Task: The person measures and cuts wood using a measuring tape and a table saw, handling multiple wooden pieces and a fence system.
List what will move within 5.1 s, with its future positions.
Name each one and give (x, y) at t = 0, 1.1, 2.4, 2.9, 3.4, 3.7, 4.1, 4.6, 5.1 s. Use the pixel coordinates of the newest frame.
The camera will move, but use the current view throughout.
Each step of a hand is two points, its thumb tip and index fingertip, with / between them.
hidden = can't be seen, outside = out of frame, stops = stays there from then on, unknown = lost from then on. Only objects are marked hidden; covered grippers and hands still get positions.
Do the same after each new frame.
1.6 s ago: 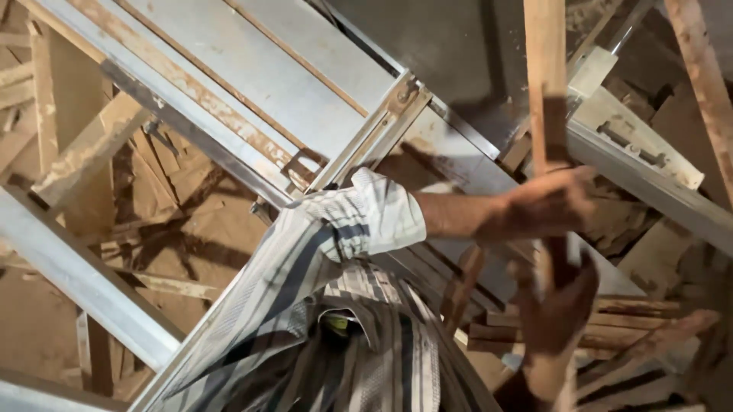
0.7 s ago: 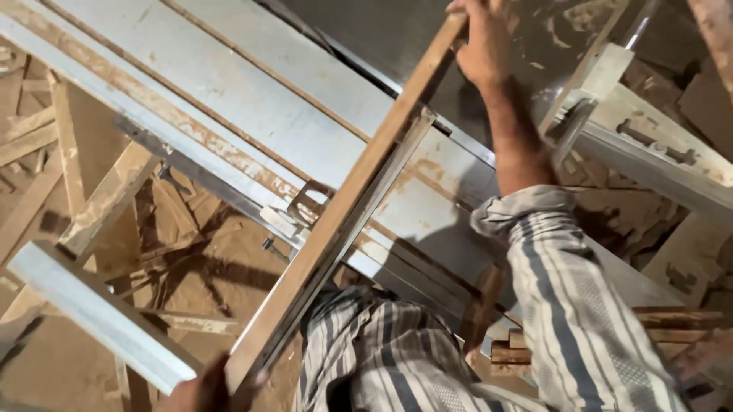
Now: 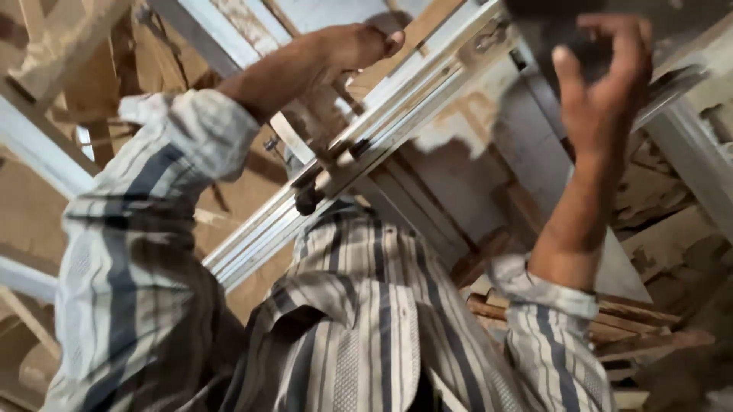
light brown wooden strip: (401, 51) (424, 76) (424, 55) (418, 65) (424, 58) (426, 55) (418, 56) (421, 56) (416, 48)
sliding saw table with metal fence: (384, 126) (384, 126) (390, 116) (391, 131) (390, 135) (388, 137) (381, 140) (382, 137) (407, 114)
left hand: (398, 47)/(384, 63) (349, 119)/(373, 112) (346, 118)/(350, 119) (347, 105)/(347, 112) (343, 107)/(347, 113) (346, 113)/(346, 114) (350, 104)/(358, 106) (355, 107)/(361, 92) (362, 76)/(372, 64)
right hand: (563, 70)/(584, 45) (383, 114)/(380, 99) (375, 78)/(380, 77) (376, 77)/(383, 78) (377, 79)/(383, 79) (375, 79)/(383, 79) (373, 81)/(383, 80) (376, 80)/(387, 82) (388, 94)/(394, 90)

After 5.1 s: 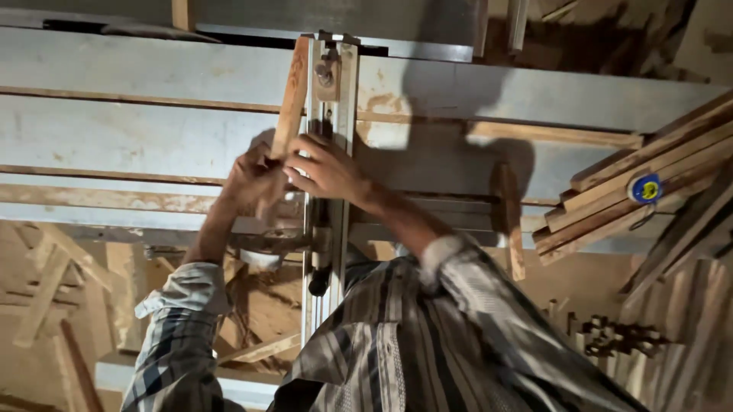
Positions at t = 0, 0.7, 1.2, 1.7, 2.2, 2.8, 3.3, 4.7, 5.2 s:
light brown wooden strip: (286, 126) (512, 178) (545, 205) (519, 178) (602, 85) (527, 134) (535, 138) (506, 149) (506, 152)
light brown wooden strip: (555, 135) (555, 135) (555, 135) (555, 135) (555, 135) (555, 135) (551, 126) (519, 132) (509, 133)
left hand: (277, 172)/(278, 158) (480, 257)/(488, 237) (493, 240)/(496, 215) (464, 229)/(457, 204) (505, 193)/(507, 180) (497, 131)/(520, 81) (501, 136)/(497, 116) (450, 154)/(447, 117) (431, 124)/(423, 117)
right hand: (289, 175)/(293, 167) (500, 268)/(498, 239) (553, 211)/(547, 212) (532, 183)/(523, 185) (619, 127)/(648, 104) (564, 138)/(582, 101) (556, 154)/(575, 118) (603, 165)/(637, 134) (598, 121)/(601, 120)

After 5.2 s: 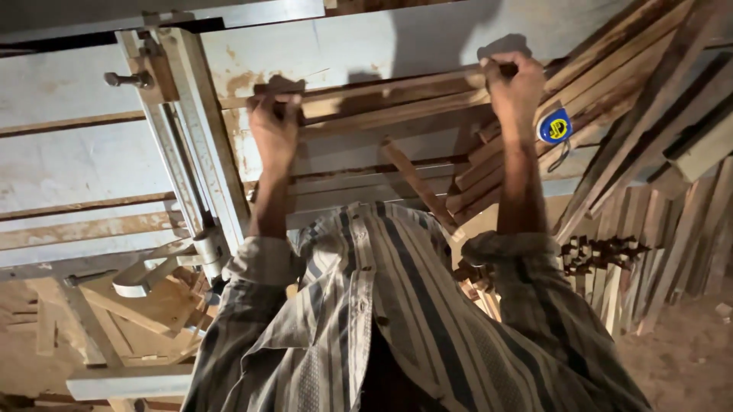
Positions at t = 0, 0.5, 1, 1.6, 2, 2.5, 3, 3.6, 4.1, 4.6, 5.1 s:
blue and yellow tape measure: (554, 127) (554, 127) (554, 127) (554, 127) (554, 127) (558, 128) (416, 174) (424, 183) (544, 111) (541, 97) (539, 89)
left hand: (298, 99)/(289, 93) (306, 123)/(287, 99) (311, 147)/(291, 111) (302, 149)/(294, 129) (301, 149)/(295, 127) (304, 166)/(294, 145) (389, 179)/(389, 174) (355, 206)/(370, 207) (285, 118)/(292, 127) (302, 117)/(300, 117) (301, 118)/(300, 123)
right hand: (483, 60)/(490, 57) (486, 80)/(490, 72) (479, 99)/(491, 76) (469, 119)/(476, 82) (479, 117)/(480, 81) (541, 140)/(596, 100) (415, 186)/(418, 159) (420, 195)/(409, 181) (523, 112)/(531, 107) (530, 93)/(528, 88) (531, 86)/(529, 81)

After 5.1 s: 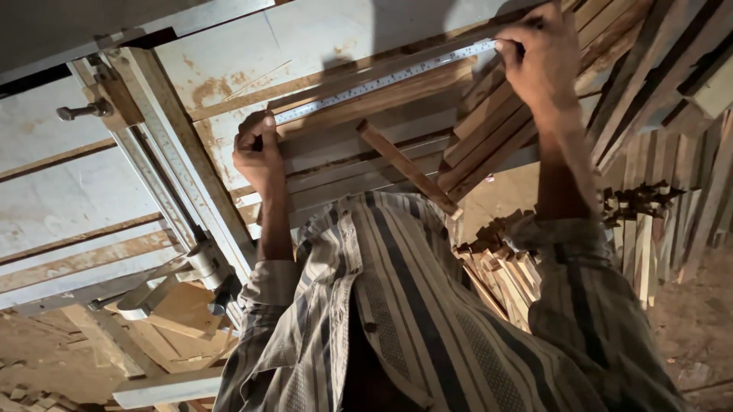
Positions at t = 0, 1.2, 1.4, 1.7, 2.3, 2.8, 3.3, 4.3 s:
blue and yellow tape measure: (518, 46) (530, 52) hidden hidden hidden (516, 78) (454, 127) (517, 121)
dark reddish wooden strip: (636, 74) (636, 74) (636, 74) (636, 74) (636, 74) (636, 74) (636, 74) (669, 29)
left hand: (269, 119)/(271, 124) (269, 121)/(264, 131) (264, 123)/(260, 136) (267, 121)/(259, 132) (265, 124)/(254, 138) (263, 123)/(257, 138) (253, 134)/(258, 127) (273, 141)/(263, 141)
right hand: (506, 44)/(502, 40) (511, 58)/(504, 48) (508, 66)/(509, 58) (500, 79)/(513, 87) (503, 77)/(523, 82) (512, 65)/(532, 60) (443, 127)/(461, 94) (612, 89)/(640, 81)

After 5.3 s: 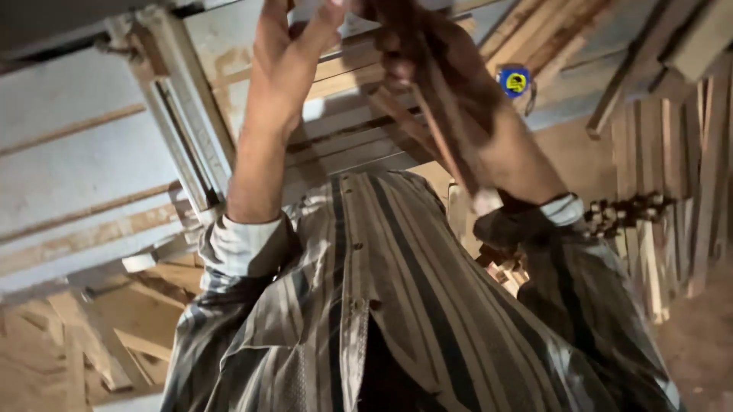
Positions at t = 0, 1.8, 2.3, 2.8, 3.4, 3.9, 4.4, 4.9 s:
dark reddish wooden strip: (429, 86) (154, 112) (171, 168) (183, 181) (138, 110) (167, 124) (179, 116) (176, 108)
sliding saw table with metal fence: (189, 137) (189, 137) (189, 137) (189, 137) (225, 167) (247, 180) (252, 171) (243, 164)
left hand: (331, 6)/outside (199, 205)/(198, 209) (204, 201)/(210, 204) (204, 207)/(193, 213) (192, 185)/(190, 178) (208, 192)/(213, 181) (213, 185)/(217, 178) (208, 185)/(211, 172)

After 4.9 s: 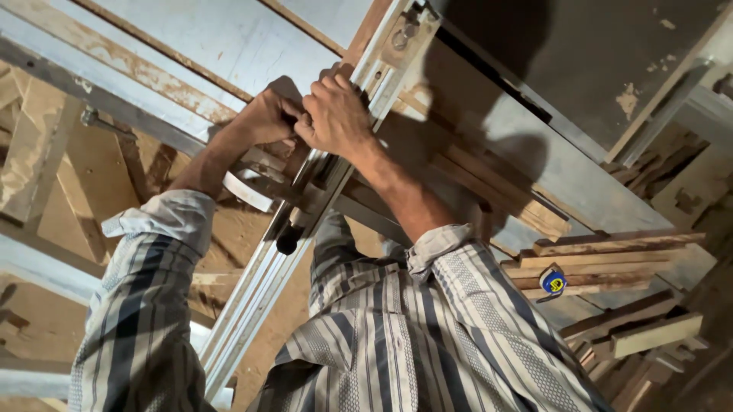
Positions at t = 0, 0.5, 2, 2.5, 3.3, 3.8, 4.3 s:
dark reddish wooden strip: (346, 69) (341, 74) (267, 68) (524, 279) (579, 187) (527, 183) (527, 187)
sliding saw table with metal fence: (338, 149) (330, 154) (356, 128) stops
left hand: (293, 134)/(305, 126) (294, 135)/(301, 125) (269, 73)/(276, 65) (471, 265)/(481, 251) (467, 223)/(470, 191) (473, 198)/(485, 133) (468, 164)/(473, 134)
right hand: (302, 120)/(317, 118) (298, 121)/(315, 118) (461, 272)/(454, 262) (502, 280)/(523, 270) (568, 197)/(585, 180) (510, 191)/(523, 172) (512, 193)/(532, 177)

